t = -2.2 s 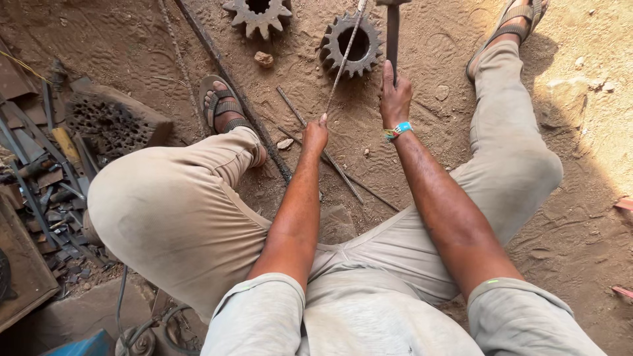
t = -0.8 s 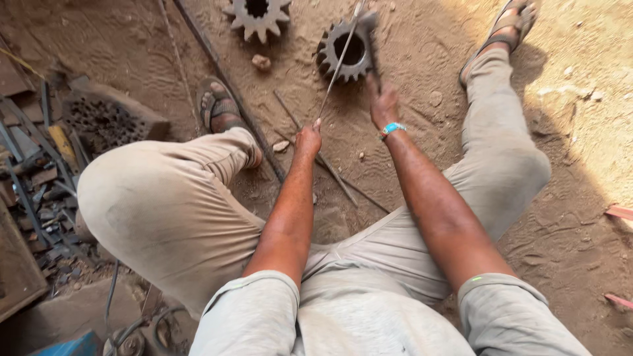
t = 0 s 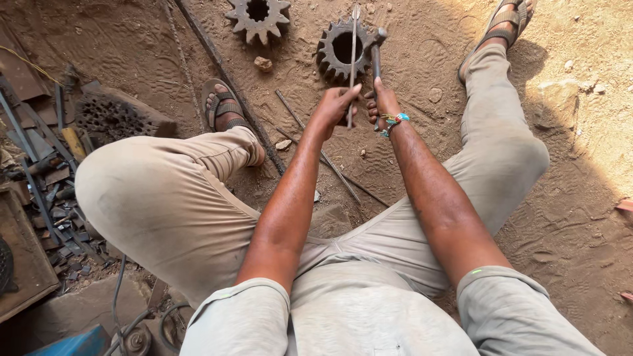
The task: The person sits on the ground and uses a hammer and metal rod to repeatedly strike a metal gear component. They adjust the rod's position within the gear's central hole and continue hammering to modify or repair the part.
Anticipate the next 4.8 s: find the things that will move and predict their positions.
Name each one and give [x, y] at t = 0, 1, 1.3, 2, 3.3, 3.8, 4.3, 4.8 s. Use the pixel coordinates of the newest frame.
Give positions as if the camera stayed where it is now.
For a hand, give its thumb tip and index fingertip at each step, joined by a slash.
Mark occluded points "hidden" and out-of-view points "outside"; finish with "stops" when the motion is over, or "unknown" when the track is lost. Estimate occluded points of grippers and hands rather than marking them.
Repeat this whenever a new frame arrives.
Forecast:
metal hammer: [376, 67] [369, 66] [363, 64] [362, 45] [361, 70] [353, 73] [353, 75] [358, 64]
thin metal rod: [353, 65] [340, 75] [334, 69] [330, 73] [332, 72] [331, 66] stops
left hand: [358, 87]/[357, 102] [333, 118]/[337, 123] [325, 116]/[323, 119] [318, 116]/[318, 124] [319, 121]/[313, 134] [317, 122]/[311, 121] stops
right hand: [379, 74]/[366, 95] [363, 89]/[362, 99] [360, 83]/[359, 99] [361, 66]/[361, 84] [358, 83]/[360, 104] [351, 91]/[353, 103] [346, 102]/[350, 98] [348, 97]/[353, 92]

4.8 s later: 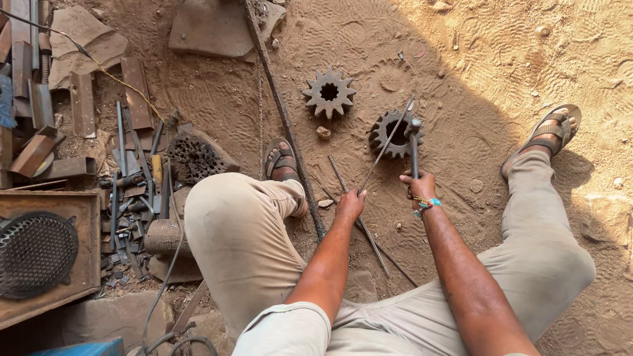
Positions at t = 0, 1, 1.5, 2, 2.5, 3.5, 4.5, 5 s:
metal hammer: [414, 150] [426, 150] [425, 151] [423, 150] [440, 126] [433, 132] [420, 145] [433, 137]
left hand: [365, 191]/[358, 192] [365, 190]/[358, 188] [365, 191]/[358, 188] [365, 188]/[359, 183] [367, 192]/[362, 196] [366, 195]/[359, 201] [361, 199]/[354, 205] [360, 203]/[354, 210]
right hand: [400, 176]/[405, 173] [410, 171]/[414, 171] [405, 175]/[411, 172] [411, 166]/[412, 172] [433, 142]/[423, 152] [425, 147]/[421, 166] [409, 158]/[412, 171] [417, 149]/[417, 164]

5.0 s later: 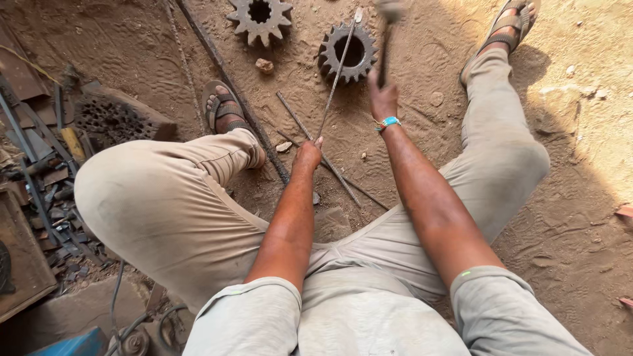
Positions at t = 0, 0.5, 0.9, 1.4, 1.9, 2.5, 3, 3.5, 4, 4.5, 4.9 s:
metal hammer: [385, 47] [372, 54] [366, 83] [334, 48] [334, 48] [363, 64] [370, 89] [366, 97] [360, 107] [365, 108] [372, 101]
thin metal rod: [337, 77] [334, 78] [335, 77] [325, 85] [324, 95] [329, 82] [337, 70] [339, 61] [339, 66] [332, 84] [329, 82]
left hand: [320, 138]/[315, 147] [319, 136]/[313, 142] [322, 136]/[314, 143] [321, 135]/[314, 142] [325, 136]/[317, 140] [325, 134]/[319, 137] [341, 94]/[349, 107] [343, 76]/[352, 85] [340, 77]/[353, 88] [330, 110]/[339, 121] [323, 115]/[321, 117]
right hand: [369, 67]/[372, 83] [360, 81]/[365, 95] [377, 84]/[358, 104] [376, 75]/[359, 89] [353, 39]/[340, 41] [385, 64]/[385, 68] [401, 96]/[397, 93] [374, 108]/[370, 95] [359, 116]/[358, 115] [361, 113]/[361, 114] [368, 108]/[367, 108]

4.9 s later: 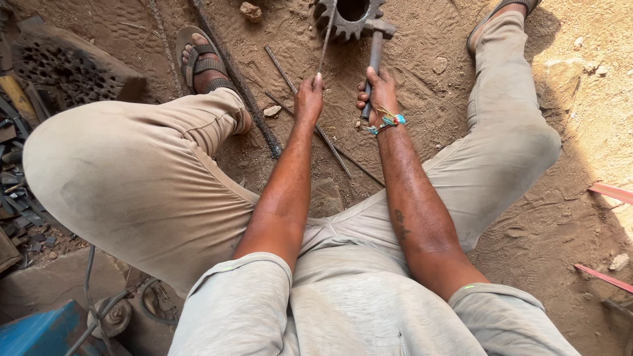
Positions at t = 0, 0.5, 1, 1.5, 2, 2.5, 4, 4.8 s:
metal hammer: [375, 61] [370, 51] [390, 30] [402, 17] [395, 10] [380, 13] [390, 16] [382, 9]
thin metal rod: [327, 35] [337, 45] [339, 41] [341, 36] [336, 33] stops
left hand: [320, 74]/[316, 75] [320, 90]/[314, 94] [319, 92]/[314, 101] stops
right hand: [371, 69]/[369, 69] [362, 66]/[371, 58] [378, 45]/[386, 49] [387, 36]/[385, 38] [384, 19]/[387, 24] [366, 39]/[368, 49] [371, 37]/[374, 54] [373, 31]/[370, 23]

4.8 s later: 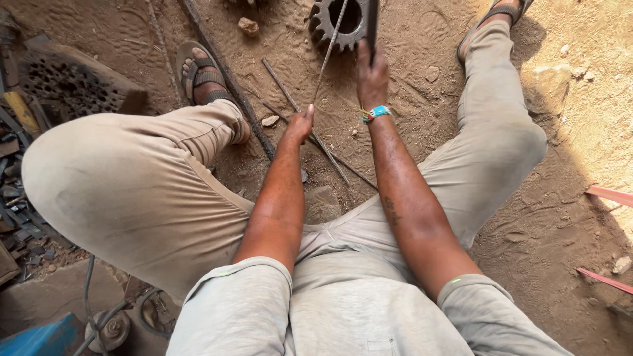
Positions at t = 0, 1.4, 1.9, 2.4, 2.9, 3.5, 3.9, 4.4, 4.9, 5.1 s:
metal hammer: [373, 22] [359, 55] [355, 52] [370, 50] [377, 56] [378, 61] [377, 62] [381, 46] [391, 40] [409, 38]
thin metal rod: [329, 47] [329, 27] [326, 32] outside [342, 23] [349, 59] [331, 77] [338, 84] [371, 63] [395, 46]
left hand: [311, 102]/[308, 109] [315, 95]/[306, 99] [316, 92]/[308, 91] [344, 38]/[338, 30] [352, 17]/[342, 17] [355, 24]/[360, 6] [340, 79]/[333, 54] [345, 78]/[346, 66] [362, 90]/[354, 92] [350, 94]/[343, 101]
right hand: [365, 42]/[362, 35] [348, 58]/[347, 81] [348, 57]/[345, 78] [360, 53]/[359, 68] [360, 46]/[364, 67] [364, 55]/[364, 69] [363, 57]/[363, 70] [363, 52]/[359, 55] [371, 50]/[370, 51] [386, 44]/[384, 46]

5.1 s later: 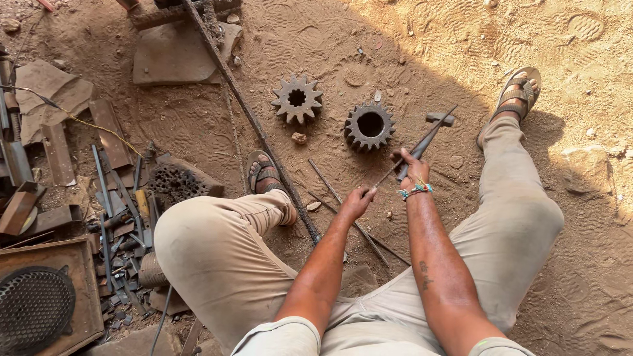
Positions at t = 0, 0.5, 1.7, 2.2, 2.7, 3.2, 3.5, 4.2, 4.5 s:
metal hammer: [423, 143] [401, 148] [401, 155] [396, 147] [389, 141] [369, 141] [378, 134] [384, 151] [376, 154]
thin metal rod: [412, 149] [370, 145] [366, 156] [375, 142] [366, 144] [365, 142] [364, 143] [362, 138] [360, 139]
left hand: [379, 188]/[374, 193] [357, 181]/[354, 180] [361, 174]/[369, 182] [374, 153]/[384, 155] [358, 177]/[360, 187] [354, 179]/[354, 187] [351, 180]/[352, 189] [347, 175]/[345, 182] [345, 178]/[343, 183]
right hand: [404, 149]/[404, 150] [385, 154]/[384, 156] [384, 160]/[382, 167] [382, 162]/[381, 165] [375, 160]/[383, 163] [362, 163]/[376, 169] [364, 155]/[373, 164] [370, 170]/[379, 178] [368, 163]/[371, 176]

